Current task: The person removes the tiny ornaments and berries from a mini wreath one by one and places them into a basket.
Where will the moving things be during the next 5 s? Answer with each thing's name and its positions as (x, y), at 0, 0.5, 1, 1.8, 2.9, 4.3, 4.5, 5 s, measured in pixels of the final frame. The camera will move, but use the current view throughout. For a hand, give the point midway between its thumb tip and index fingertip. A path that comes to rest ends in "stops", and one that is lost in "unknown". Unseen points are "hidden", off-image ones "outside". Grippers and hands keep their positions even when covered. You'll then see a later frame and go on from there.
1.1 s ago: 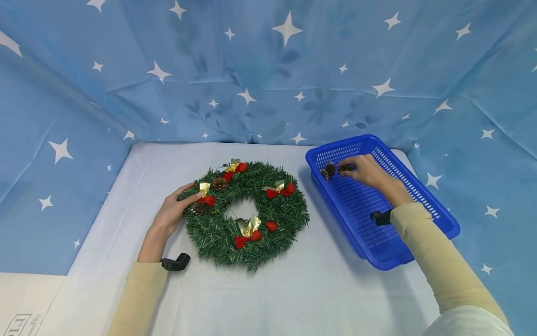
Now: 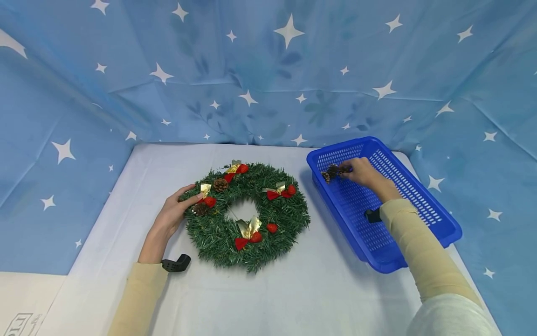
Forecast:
right hand: (345, 172) (344, 171) (345, 171) (341, 166) (324, 161) (289, 164) (284, 165) (269, 168)

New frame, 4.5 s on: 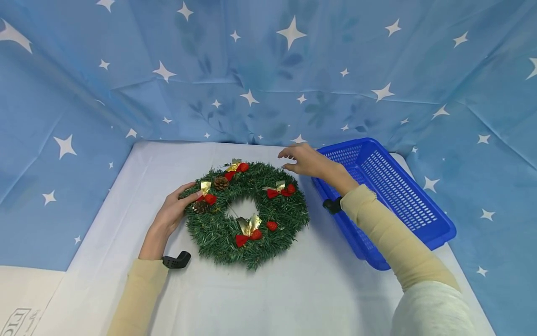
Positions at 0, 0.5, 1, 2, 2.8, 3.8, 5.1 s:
small brown pine cone: (220, 183) (220, 183) (220, 183) (221, 182) (221, 183) (236, 174) (267, 168)
right hand: (284, 164) (269, 166) (254, 170) (225, 182) (218, 186) (233, 177) (266, 171)

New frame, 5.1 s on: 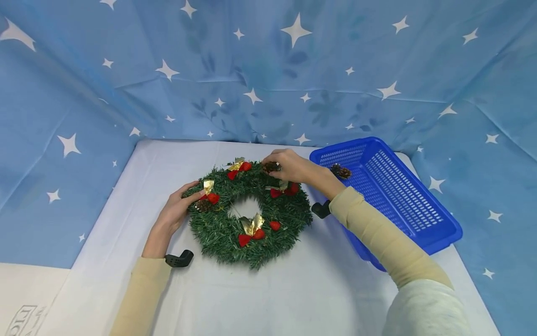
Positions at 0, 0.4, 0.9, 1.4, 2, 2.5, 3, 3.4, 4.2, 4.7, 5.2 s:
small brown pine cone: (270, 167) (284, 161) (306, 158) (324, 155) (336, 159) (341, 167) (343, 176) (342, 179) (340, 180) (337, 186) (337, 186)
right hand: (270, 170) (283, 165) (305, 160) (323, 156) (336, 160) (340, 168) (342, 178) (341, 182) (341, 183) (343, 180) (340, 176)

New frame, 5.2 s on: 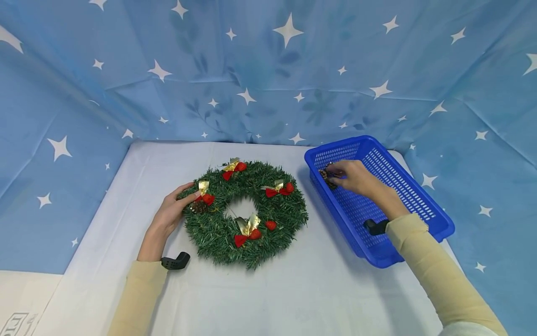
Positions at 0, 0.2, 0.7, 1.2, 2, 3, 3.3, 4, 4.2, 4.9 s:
right hand: (334, 175) (330, 174) (313, 170) (287, 172) (257, 180) (217, 199) (207, 203) (200, 210) stops

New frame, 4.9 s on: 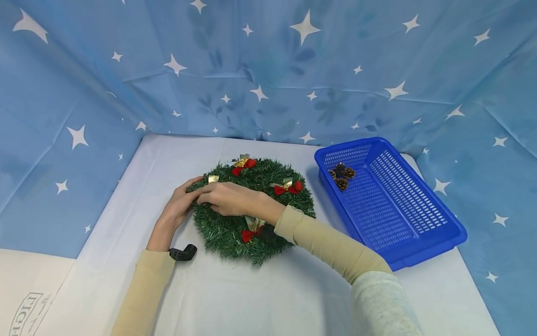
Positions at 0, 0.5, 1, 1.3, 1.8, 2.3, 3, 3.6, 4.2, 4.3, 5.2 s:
small brown pine cone: (206, 203) (209, 202) (211, 200) (216, 197) (231, 192) (243, 187) (259, 183) (276, 179) (293, 175) (296, 175) (321, 173)
right hand: (207, 205) (209, 206) (211, 204) (216, 201) (229, 195) (241, 192) (258, 186) (274, 182) (291, 177) (294, 177) (322, 173)

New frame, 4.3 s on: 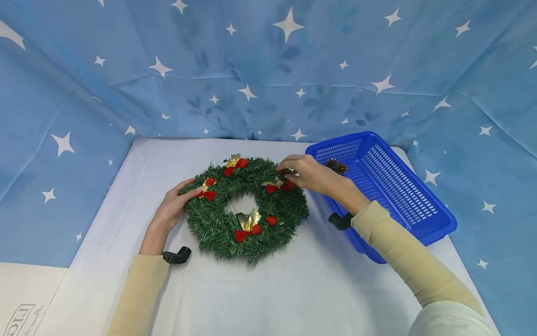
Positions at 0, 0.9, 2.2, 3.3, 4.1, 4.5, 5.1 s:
small brown pine cone: (287, 173) (312, 170) (340, 173) (336, 183) hidden hidden hidden
right hand: (285, 175) (313, 170) (344, 173) (337, 185) (335, 179) (330, 174) (315, 174)

